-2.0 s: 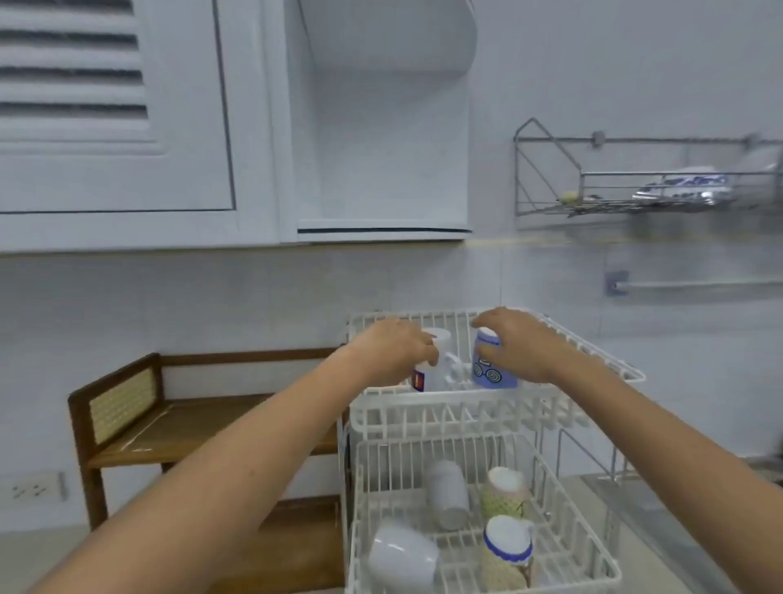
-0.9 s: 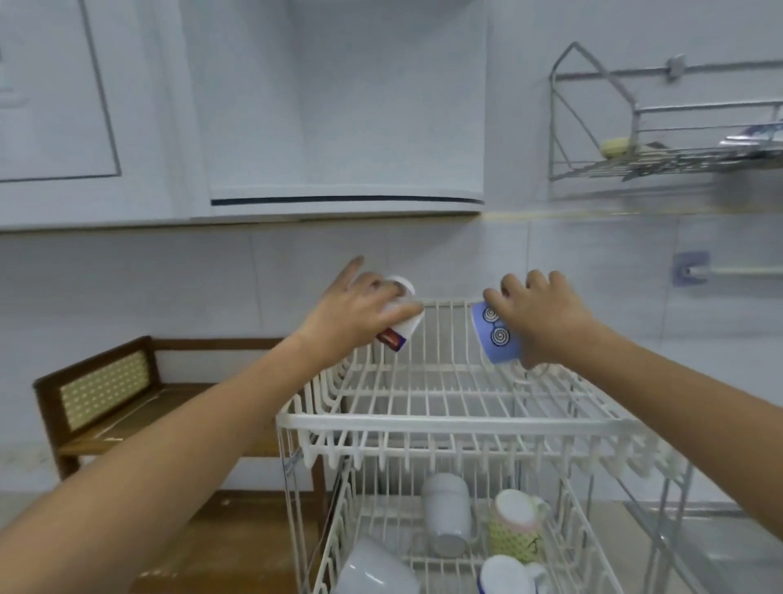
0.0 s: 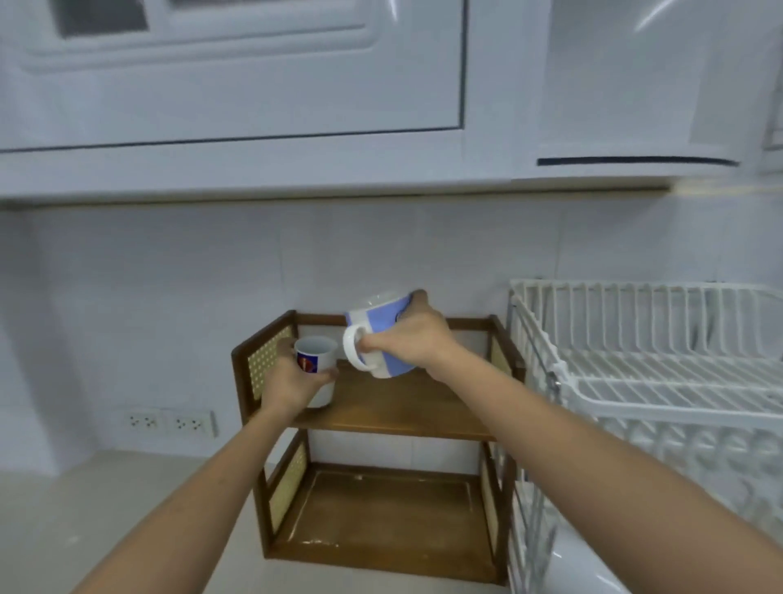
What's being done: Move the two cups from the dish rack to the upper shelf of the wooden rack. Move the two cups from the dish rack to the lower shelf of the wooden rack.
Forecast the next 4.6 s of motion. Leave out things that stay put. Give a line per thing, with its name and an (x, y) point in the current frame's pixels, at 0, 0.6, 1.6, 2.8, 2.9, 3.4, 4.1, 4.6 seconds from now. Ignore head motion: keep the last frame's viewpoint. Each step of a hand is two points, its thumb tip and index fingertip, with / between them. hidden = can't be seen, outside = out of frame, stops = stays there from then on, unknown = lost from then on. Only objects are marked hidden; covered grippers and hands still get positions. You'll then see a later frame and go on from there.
blue cartoon face mug: (383, 336) (378, 364) stops
small white Jotun mug: (581, 568) (581, 568) (581, 568) (576, 543) (587, 531) outside (317, 519) (331, 491)
cream Eiffel Tower mug: outside outside outside (725, 577) (735, 560) outside (396, 532) (388, 502)
left hand: (337, 371)/(302, 345) (338, 362)/(310, 341) (541, 576)/(563, 557) (617, 521)/(557, 547) (624, 511)/(579, 530) outside (341, 526)/(293, 496) (356, 498)/(308, 477)
right hand: (354, 336)/(401, 308) (352, 373)/(389, 343) (598, 572)/(586, 553) outside/(701, 528) (749, 593)/(711, 525) outside/(656, 570) (370, 548)/(406, 501) (359, 512)/(404, 474)

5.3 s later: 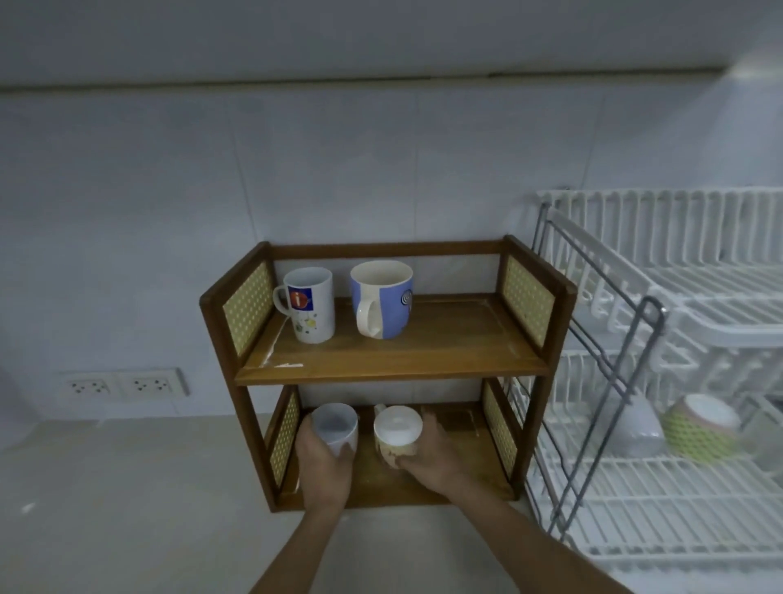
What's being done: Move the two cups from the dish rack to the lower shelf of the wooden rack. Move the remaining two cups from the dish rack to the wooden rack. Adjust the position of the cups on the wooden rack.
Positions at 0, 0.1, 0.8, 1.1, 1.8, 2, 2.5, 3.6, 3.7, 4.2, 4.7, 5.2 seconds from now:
large white Jotun mug: (629, 423) (629, 423) (629, 423) (629, 423) (634, 403) (639, 408) outside (452, 301) (459, 295) (466, 294) (454, 306) (454, 306)
green patterned mug: (701, 427) (701, 427) (701, 427) (701, 427) (694, 416) (717, 418) outside (481, 483) (479, 480) (474, 452) (463, 441) (456, 441)
left hand: (348, 446)/(315, 415) (357, 452)/(328, 415) (707, 507)/(715, 482) (672, 456)/(657, 427) (662, 422)/(590, 397) (664, 428)/(597, 401) outside/(705, 487) (484, 323)/(418, 277) (492, 317)/(427, 272) (470, 328)/(439, 287) (393, 570)/(370, 518) (396, 571)/(371, 520)
right hand: (393, 460)/(413, 412) (412, 466)/(427, 416) (730, 489)/(716, 464) (729, 465)/(692, 422) (708, 454)/(659, 413) (711, 426)/(693, 401) outside/(777, 432) (450, 503)/(498, 453) (447, 495)/(496, 450) (445, 456)/(494, 435) (436, 445)/(482, 424) (446, 431)/(471, 403)

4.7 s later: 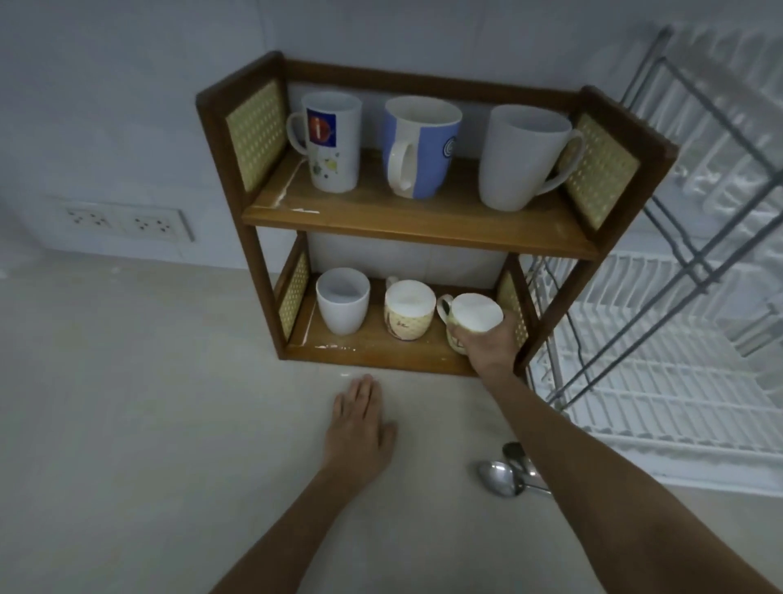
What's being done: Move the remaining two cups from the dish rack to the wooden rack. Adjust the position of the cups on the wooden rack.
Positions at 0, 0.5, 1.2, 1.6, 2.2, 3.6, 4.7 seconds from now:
large white Jotun mug: (520, 158) (520, 158) (520, 158) (520, 158) (520, 158) (538, 162) (538, 161)
left hand: (391, 419)/(373, 376) (393, 420)/(374, 377) (355, 136)/(359, 91) (349, 140)/(354, 84) (395, 120)/(376, 53) (456, 148)/(436, 103) (377, 238)/(387, 215)
right hand: (447, 322)/(496, 310) (463, 307)/(494, 284) (420, 155)/(388, 98) (386, 142)/(400, 91) (470, 90)/(467, 78) (521, 160)/(509, 103) (413, 272)/(412, 260)

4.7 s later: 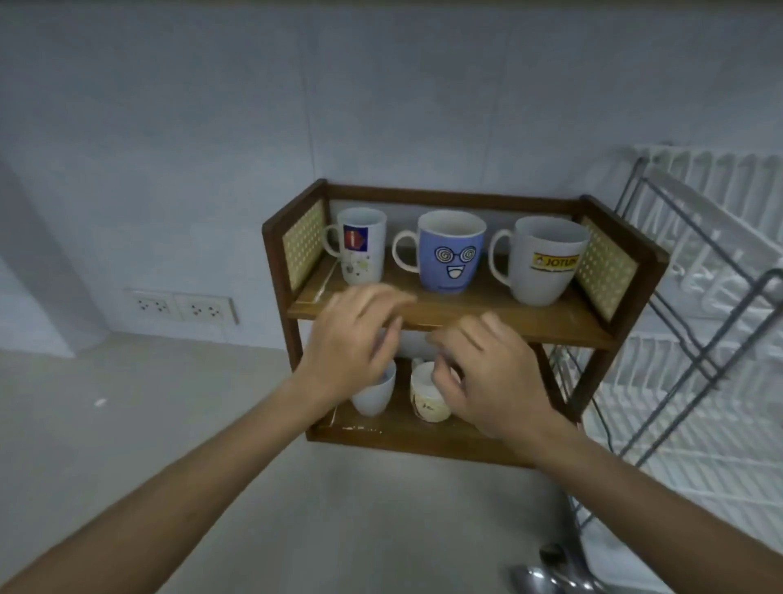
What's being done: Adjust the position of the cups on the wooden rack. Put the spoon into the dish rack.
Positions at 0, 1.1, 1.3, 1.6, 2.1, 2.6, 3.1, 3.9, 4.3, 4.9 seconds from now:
small white Jotun mug: (373, 389) (357, 387) (357, 385) (358, 386) (364, 384) (358, 376) stops
metal spoon: (538, 582) (538, 582) (538, 582) (538, 582) (538, 582) (538, 582) (538, 582) (538, 582) outside outside
metal spoon: (558, 560) (558, 560) (558, 560) (558, 560) (558, 560) (558, 560) (558, 560) (586, 579) (599, 588) outside
left hand: (403, 333)/(412, 312) (364, 392)/(381, 356) (379, 380)/(365, 345) (375, 382)/(366, 345) (351, 389)/(387, 354) (441, 409)/(436, 359) (441, 410)/(439, 359) (528, 589)/(535, 561) outside outside
right hand: (436, 363)/(434, 351) (427, 409)/(424, 364) (428, 410)/(424, 364) (430, 411)/(421, 362) (445, 415)/(416, 368) (477, 417)/(491, 380) (506, 420)/(484, 383) outside/(576, 588) outside outside

